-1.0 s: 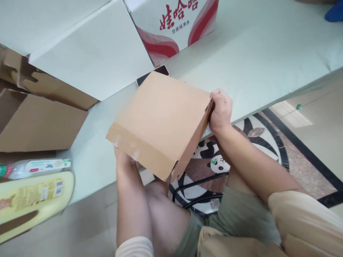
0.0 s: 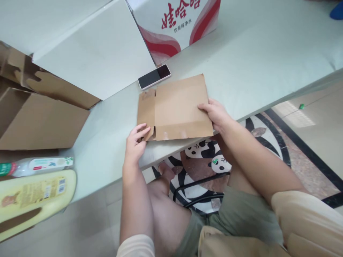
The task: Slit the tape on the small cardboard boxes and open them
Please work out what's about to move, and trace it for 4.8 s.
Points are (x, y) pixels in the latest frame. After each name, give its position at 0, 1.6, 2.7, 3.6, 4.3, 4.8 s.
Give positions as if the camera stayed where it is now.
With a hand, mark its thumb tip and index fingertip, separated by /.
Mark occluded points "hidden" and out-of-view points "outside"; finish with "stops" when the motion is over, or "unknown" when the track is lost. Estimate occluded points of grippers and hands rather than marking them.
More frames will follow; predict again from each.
small brown cardboard box: (174, 109) outside hidden hidden hidden hidden
small brown cardboard box: (43, 121) (43, 121) (43, 121) (124, 141) (153, 152) (158, 134)
white utility knife: (189, 107) (189, 107) (39, 105) (83, 149) (145, 138) (178, 133)
left hand: (144, 143)/(149, 128) (146, 126)/(147, 124) (92, 154)/(91, 156) (54, 175)/(66, 161) (81, 161)/(93, 142) (84, 143)/(110, 138)
right hand: (196, 106)/(197, 102) (235, 30)/(233, 61) (49, 122)/(56, 124) (79, 158)/(109, 134) unknown

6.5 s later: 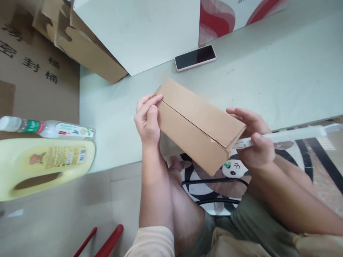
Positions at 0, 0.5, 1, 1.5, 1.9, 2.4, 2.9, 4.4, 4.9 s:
small brown cardboard box: (198, 126) (179, 89) (214, 90) (194, 116) (195, 114) (199, 107) (199, 104) (193, 107) (191, 104)
white utility knife: (284, 136) (270, 133) (318, 153) (310, 157) (281, 131) (331, 105) (290, 159) hidden (229, 99)
left hand: (152, 103)/(159, 98) (141, 104)/(147, 99) (179, 112)/(180, 126) (175, 115)/(182, 99) (174, 114)/(183, 99) (177, 110)/(186, 95) (179, 109)/(186, 94) (171, 111)/(174, 98) (141, 106)/(153, 102)
right hand: (250, 134)/(235, 112) (242, 138)/(222, 113) (266, 159)/(231, 127) (241, 159)/(215, 149) (295, 111)/(281, 115) (288, 183)/outside (267, 166)/(253, 160) unknown

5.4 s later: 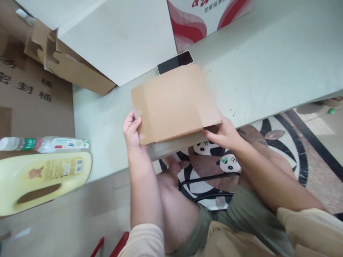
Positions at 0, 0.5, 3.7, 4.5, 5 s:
small brown cardboard box: (174, 104) (180, 100) (179, 111) (187, 82) outside
left hand: (142, 116)/(139, 112) (142, 114)/(143, 104) (139, 117)/(149, 115) (152, 114)/(143, 111) (151, 114)/(156, 117)
right hand: (202, 130)/(202, 119) (215, 115)/(216, 114) (248, 88)/(226, 98) (225, 116)/(220, 108) outside

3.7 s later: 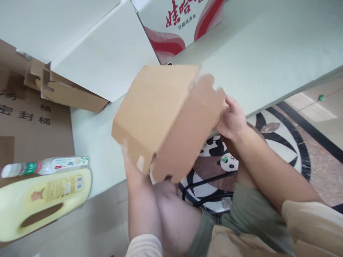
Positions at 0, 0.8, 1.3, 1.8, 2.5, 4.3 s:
small brown cardboard box: (167, 120) (171, 92) (296, 64) outside outside hidden
small brown cardboard box: (75, 93) (75, 93) (75, 93) (75, 93) (75, 93) (170, 118)
white utility knife: hidden hidden (204, 107) (204, 107) (138, 105) (210, 118)
left hand: (128, 132)/(139, 127) (142, 126)/(135, 124) (141, 127)/(146, 128) (147, 125)/(150, 125) (120, 144)/(125, 146) (111, 146)/(129, 151)
right hand: (221, 94)/(206, 103) (205, 121)/(202, 114) (318, 102)/(325, 101) unknown

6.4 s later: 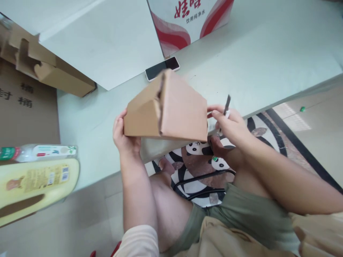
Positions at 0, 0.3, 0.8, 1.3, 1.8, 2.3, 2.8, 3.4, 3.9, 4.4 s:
small brown cardboard box: (166, 109) (160, 90) (166, 86) (158, 116) (162, 120) (159, 119) (165, 114) (169, 119) (161, 126) (167, 108)
white utility knife: hidden (212, 129) (221, 130) (222, 143) (224, 105) (249, 116) (245, 149) (260, 164) (239, 111) hidden
left hand: (122, 115)/(128, 113) (142, 114)/(152, 114) (150, 118)/(164, 130) (152, 121)/(155, 107) (150, 124)/(159, 107) (153, 123)/(162, 106) (160, 123)/(165, 103) (164, 125)/(171, 105) (157, 128)/(162, 108) (144, 119)/(146, 117)

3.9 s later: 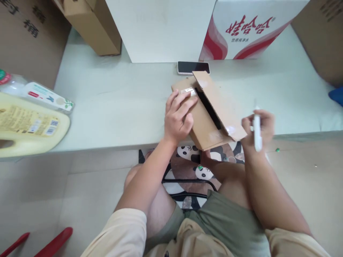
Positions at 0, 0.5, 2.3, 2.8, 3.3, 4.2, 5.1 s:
small brown cardboard box: (209, 111) (201, 100) (196, 121) (188, 90) (199, 110) (293, 40) (293, 40)
white utility knife: (257, 127) hidden hidden hidden hidden (223, 115) (137, 66)
left hand: (190, 113)/(197, 99) (172, 102)/(169, 102) (174, 111)/(169, 110) (167, 95)/(164, 86) (167, 116)/(174, 111) (161, 101)/(164, 102) (130, 104)/(133, 105)
right hand: (245, 120)/(253, 113) (219, 126)/(218, 117) (261, 115)/(241, 111) (254, 109)/(233, 106) (233, 117)/(227, 116) unknown

